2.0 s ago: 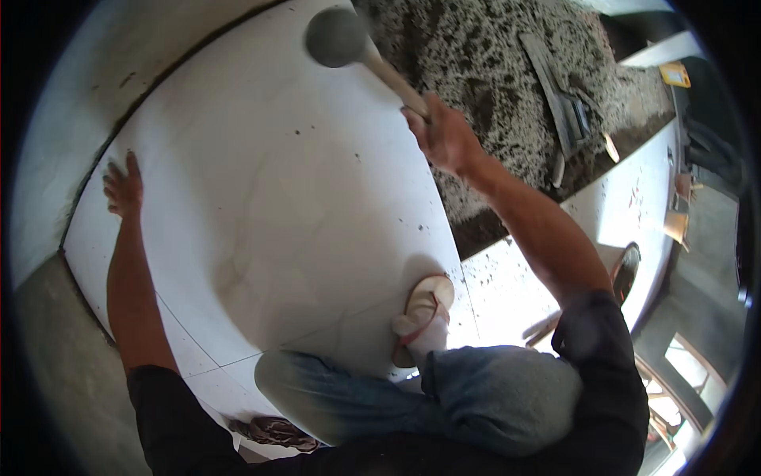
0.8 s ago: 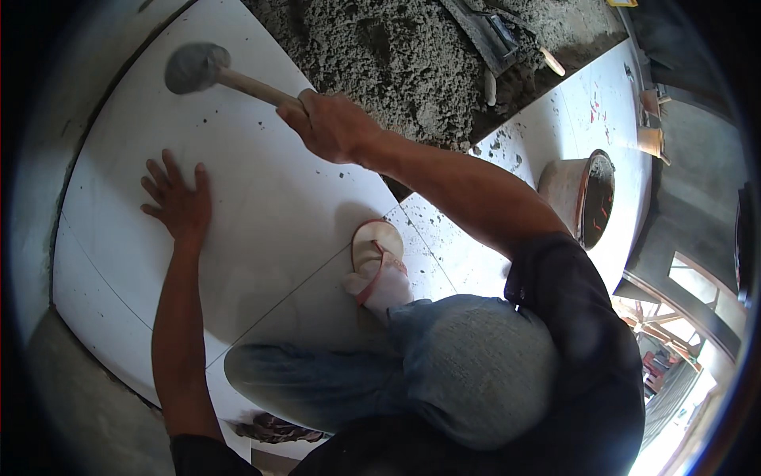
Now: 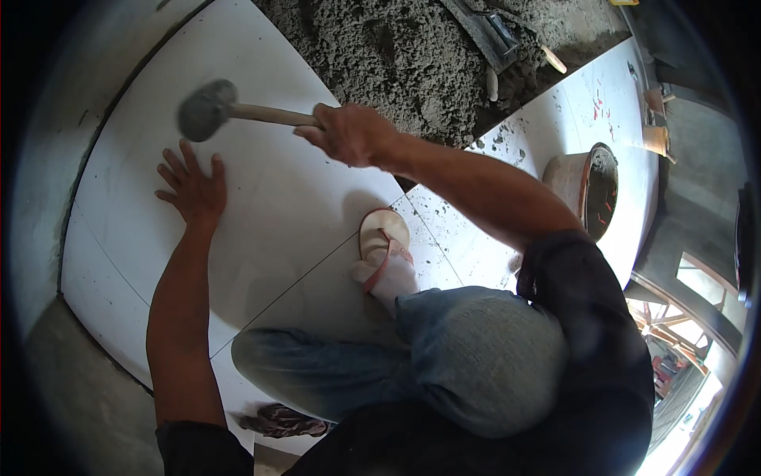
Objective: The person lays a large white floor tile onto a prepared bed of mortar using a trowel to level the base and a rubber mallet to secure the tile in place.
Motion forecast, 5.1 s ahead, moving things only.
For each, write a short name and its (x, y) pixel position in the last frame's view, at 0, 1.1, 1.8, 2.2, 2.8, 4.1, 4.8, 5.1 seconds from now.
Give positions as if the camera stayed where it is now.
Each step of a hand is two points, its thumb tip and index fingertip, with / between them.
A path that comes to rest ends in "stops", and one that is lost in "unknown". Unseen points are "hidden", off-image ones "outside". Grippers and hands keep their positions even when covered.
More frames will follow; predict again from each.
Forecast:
rubber mallet with wooden handle: (240, 111) (250, 119) (263, 117) (260, 126) (274, 138) (273, 146) (317, 89) (300, 85)
right hand: (302, 135)/(327, 131) (310, 142)/(335, 137) (310, 134)/(335, 131) (310, 140)/(333, 134) (323, 152)/(345, 142) (333, 163)/(356, 150) (331, 117)/(341, 108) (337, 108)/(352, 100)

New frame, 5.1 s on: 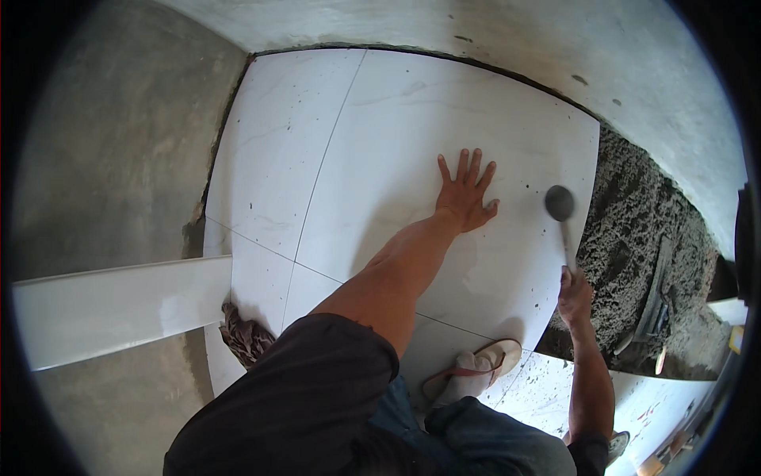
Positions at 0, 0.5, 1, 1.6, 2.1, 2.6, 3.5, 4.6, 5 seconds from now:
rubber mallet with wooden handle: (565, 228) (582, 238) (574, 213) (571, 234) (569, 217) (564, 221) (555, 393) (560, 385) (557, 226)
left hand: (494, 201)/(490, 162) (431, 112)/(407, 83) (397, 93)/(371, 71) (333, 215)/(315, 184) (342, 272)/(338, 244) (456, 275)/(482, 240) (476, 331)/(493, 302) (479, 293)/(482, 252) unknown
right hand: (566, 268)/(572, 271) (565, 266)/(570, 270) (576, 248)/(580, 255) (569, 272)/(570, 280) (568, 266)/(569, 272) (567, 257)/(567, 270) (552, 393)/(564, 399) (554, 388)/(554, 394) (563, 263)/(569, 264)

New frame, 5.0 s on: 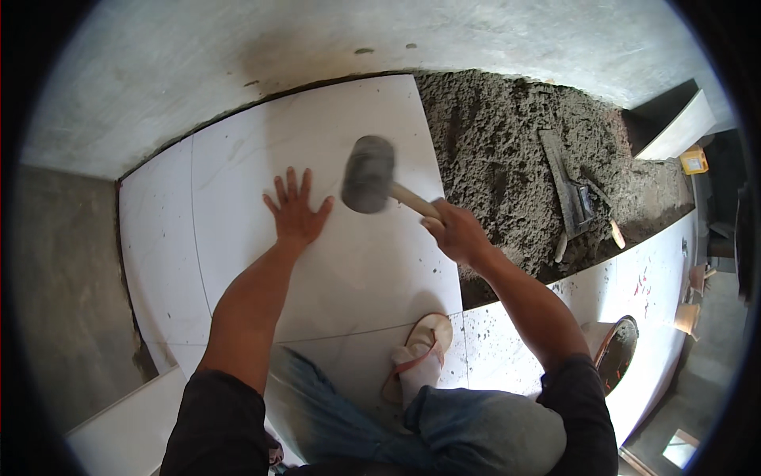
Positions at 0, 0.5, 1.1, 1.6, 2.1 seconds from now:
rubber mallet with wooden handle: (400, 193) (399, 142) (508, 302) stops
right hand: (422, 221)/(435, 217) (420, 172)/(433, 186) (499, 318)/(516, 310) (445, 274)/(456, 289) (456, 264)/(452, 281)

